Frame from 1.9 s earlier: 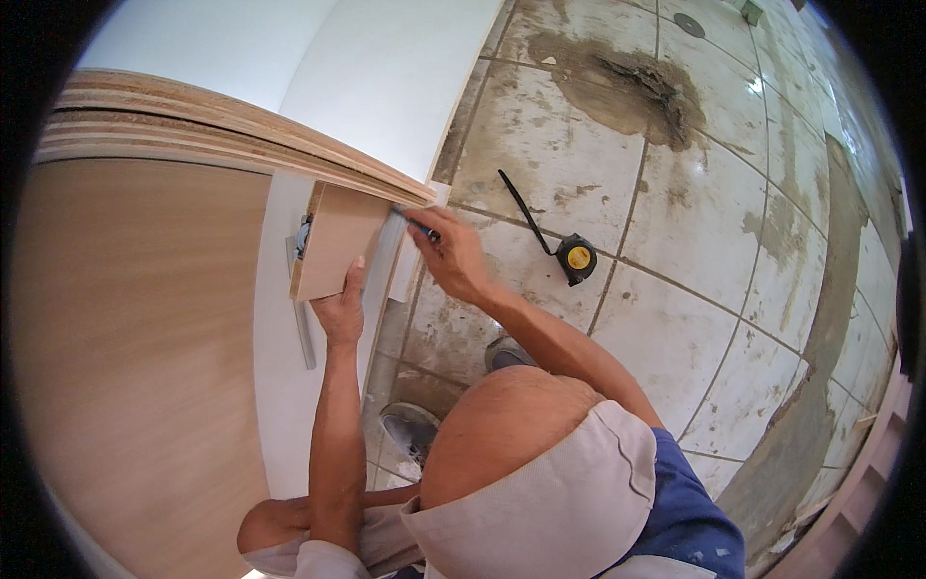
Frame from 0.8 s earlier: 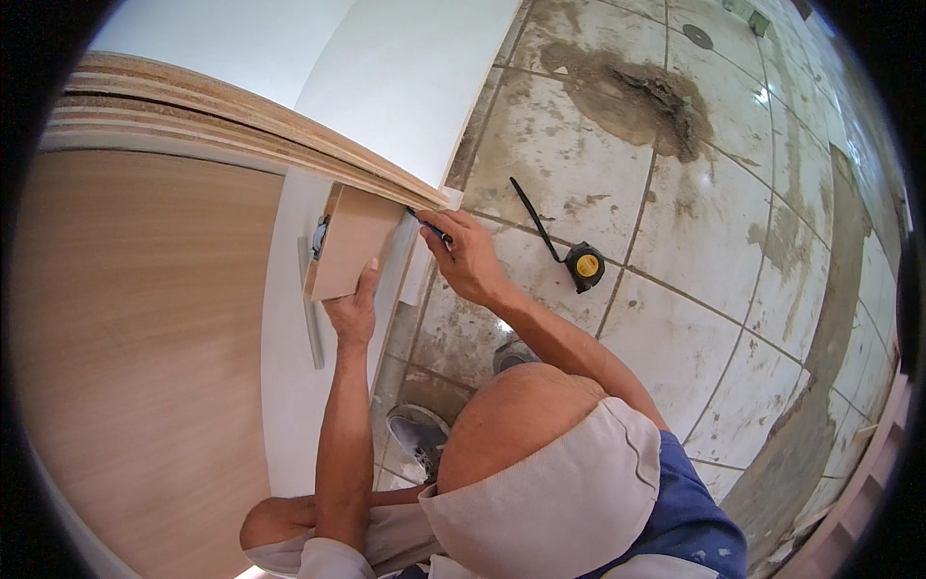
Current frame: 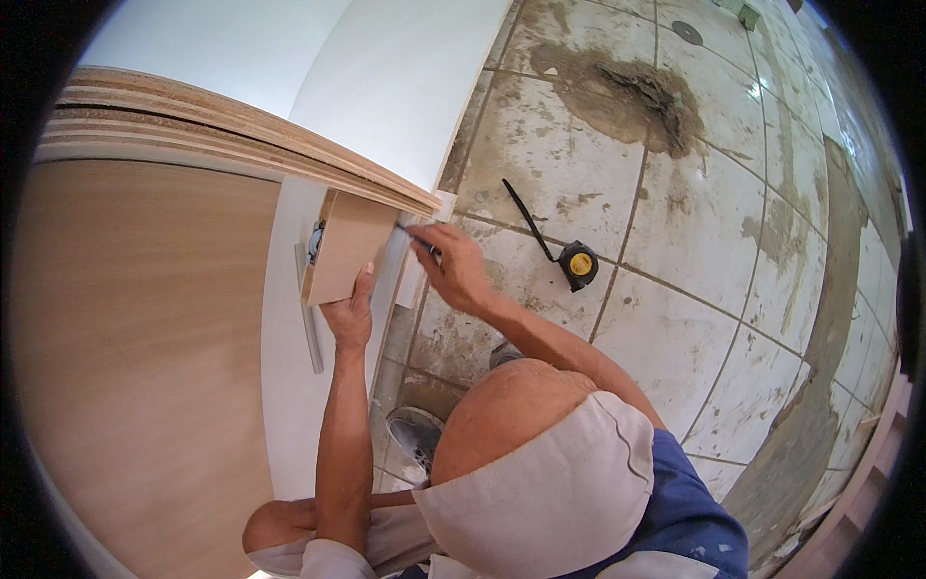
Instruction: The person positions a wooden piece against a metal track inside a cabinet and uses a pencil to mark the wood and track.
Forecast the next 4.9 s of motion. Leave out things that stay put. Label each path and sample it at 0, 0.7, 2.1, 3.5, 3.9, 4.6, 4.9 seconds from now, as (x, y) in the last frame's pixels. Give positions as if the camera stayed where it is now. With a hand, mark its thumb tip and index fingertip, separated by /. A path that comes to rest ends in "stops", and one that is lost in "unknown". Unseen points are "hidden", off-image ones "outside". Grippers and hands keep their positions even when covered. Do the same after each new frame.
plywood piece with metal roller: (349, 246) (345, 248) (377, 240) (390, 236) stops
blue pencil: (420, 239) (413, 246) (256, 234) (361, 221) hidden hidden hidden
left hand: (367, 267)/(347, 249) (365, 268)/(350, 254) (386, 262)/(383, 255) (394, 260)/(387, 246) (390, 259)/(384, 246) (390, 260)/(388, 257) (392, 256)/(391, 258)
right hand: (414, 253)/(409, 237) (411, 257)/(406, 245) (256, 239)/(271, 221) (357, 236)/(370, 223) (391, 201)/(375, 195) (367, 216)/(368, 209) (344, 217)/(351, 210)

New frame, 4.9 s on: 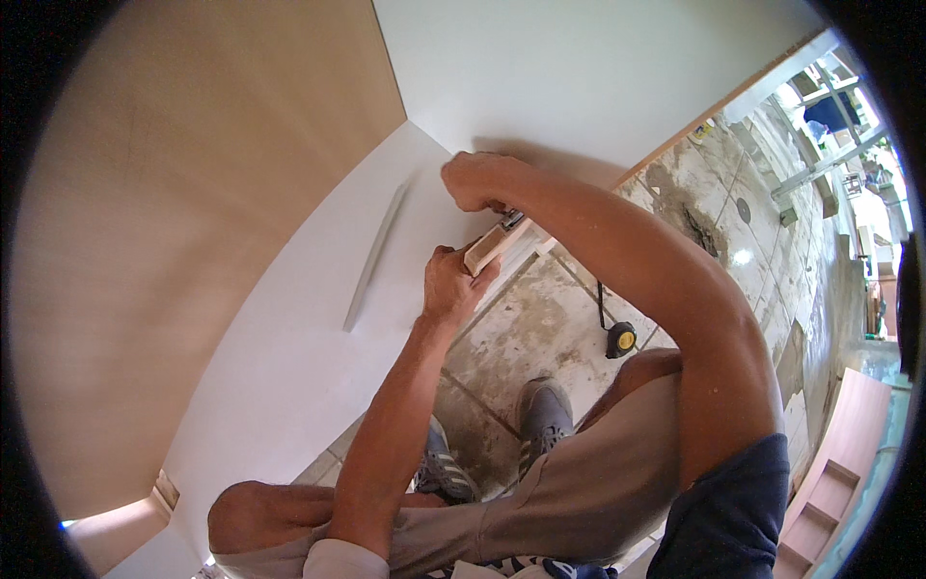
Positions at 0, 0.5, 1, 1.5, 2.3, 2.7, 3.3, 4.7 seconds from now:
plywood piece with metal roller: (499, 239) (501, 223) (431, 144) hidden hidden hidden hidden hidden
blue pencil: hidden (434, 80) (754, 111) (667, 93) hidden (702, 57) (611, 27) outside
left hand: (497, 258)/(489, 259) (493, 255)/(486, 262) (443, 189)/(433, 180) outside unknown
right hand: (473, 197)/(475, 195) (430, 102)/(433, 135) (722, 120)/(673, 137) outside unknown

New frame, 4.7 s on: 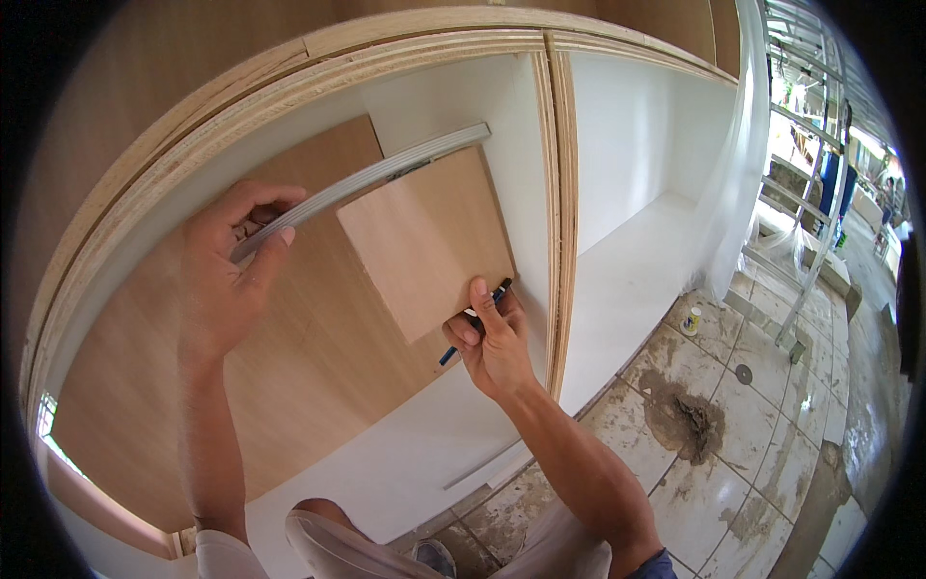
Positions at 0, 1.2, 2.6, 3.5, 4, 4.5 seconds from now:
plywood piece with metal roller: (427, 239) (452, 191) (540, 171) (469, 168) stops
blue pencil: (475, 321) (476, 295) (497, 287) (478, 284) stops
short aluminium track: (359, 178) (288, 161) hidden (419, 62) (348, 91) (383, 87)
left hand: (290, 229)/(307, 200) (267, 171)/(253, 154) (333, 145)/(321, 121) (288, 109)/(280, 98) (281, 105)/(279, 93) (275, 98)/(281, 86)
right hand: (488, 276)/(479, 287) (507, 237)/(486, 253) (535, 215)/(512, 219) (519, 221)/(497, 233) stops

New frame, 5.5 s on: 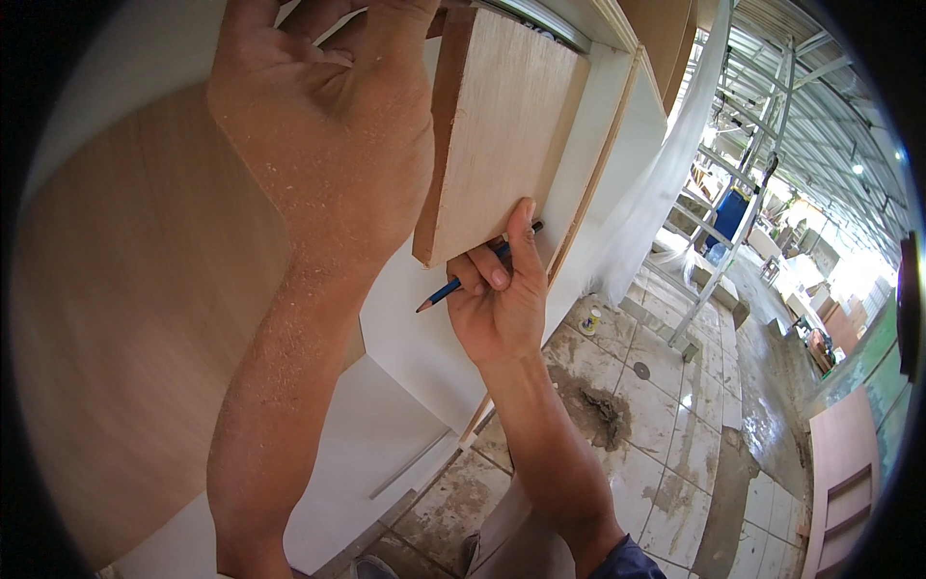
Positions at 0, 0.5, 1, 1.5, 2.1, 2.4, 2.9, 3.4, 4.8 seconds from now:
plywood piece with metal roller: (499, 133) (493, 128) (503, 126) (519, 131) (517, 128) (525, 130) (527, 132) (538, 127) (534, 128)
short aluminium track: (535, 14) outside (533, 4) (541, 15) (531, 24) (545, 26) (543, 27) (546, 27) (556, 35)

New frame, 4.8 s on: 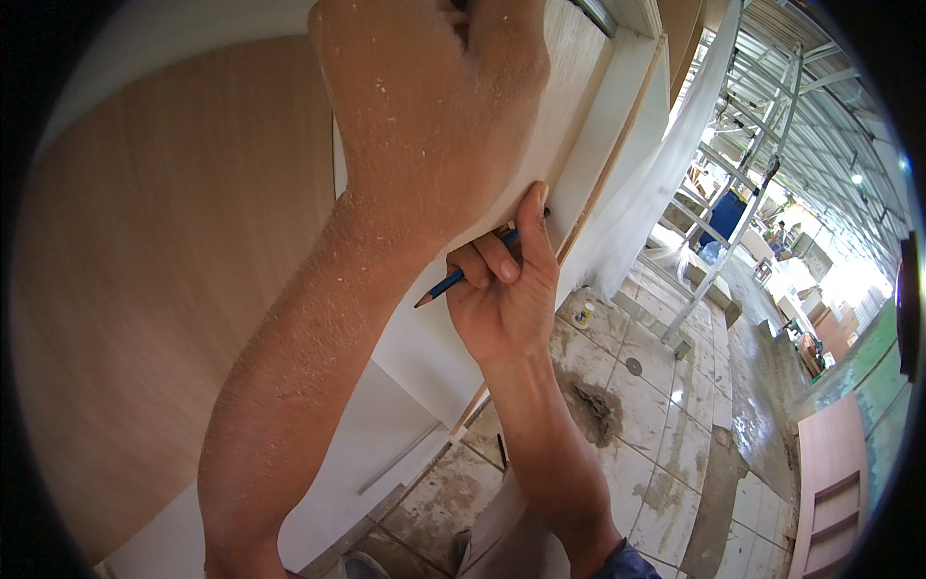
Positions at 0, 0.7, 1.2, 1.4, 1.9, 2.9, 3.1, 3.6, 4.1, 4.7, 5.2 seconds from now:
plywood piece with metal roller: (556, 113) (555, 109) (544, 110) (541, 108) (378, 202) (305, 421) (305, 442) (306, 456) (313, 460) (328, 399) (368, 212)
blue pencil: (480, 259) (479, 260) (480, 260) (478, 261) (405, 317) (435, 482) (407, 475) (404, 463) (419, 463) (435, 433) (420, 346)
short aluminium track: (593, 14) (593, 14) (598, 11) (598, 7) (252, 117) (323, 364) (320, 390) (319, 408) (327, 413) (327, 341) (283, 96)
left hand: outside outside outside outside (292, 104)/(295, 123) (328, 364)/(326, 362) (317, 390)/(317, 389) (322, 409)/(324, 407) (323, 413)/(326, 408) (316, 336)/(317, 330) (287, 95)/(288, 128)
right hand: (548, 192)/(520, 187) (545, 191)/(517, 187) (545, 192)/(517, 193) (546, 191)/(514, 194) (431, 245)/(408, 268) (425, 499)/(451, 480) (399, 495)/(418, 474) (398, 483)/(418, 463) (410, 483)/(433, 463) (424, 455)/(451, 440) (407, 284)/(388, 313)

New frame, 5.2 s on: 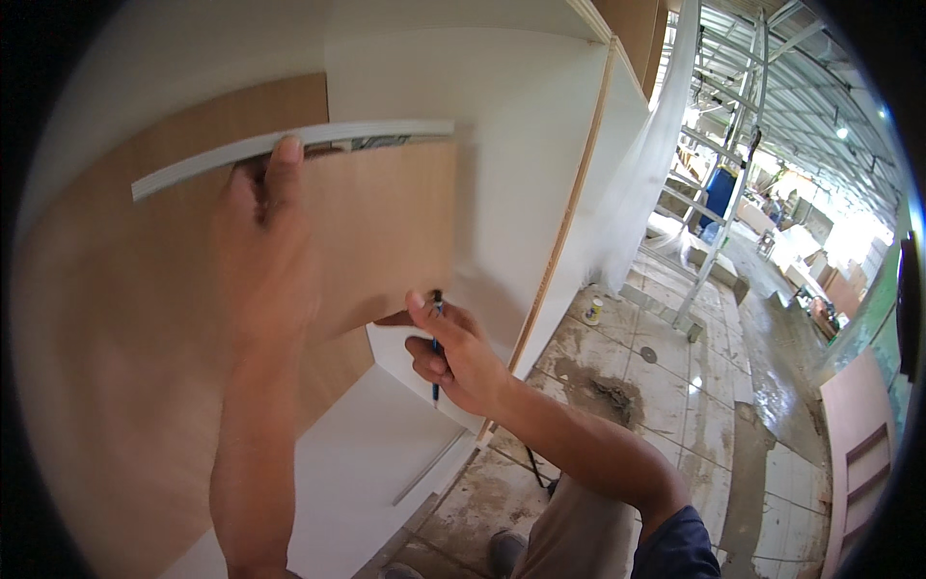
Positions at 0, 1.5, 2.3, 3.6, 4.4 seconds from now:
plywood piece with metal roller: (376, 232) (511, 131) (523, 135) (514, 130) (524, 132)
blue pencil: (437, 347) (483, 267) (485, 267) (481, 264) hidden
short aluminium track: (289, 139) outside outside outside outside
left hand: (295, 139)/(297, 167) outside/(475, 3) outside outside outside
right hand: (418, 292)/(405, 322) (524, 188)/(487, 208) stops

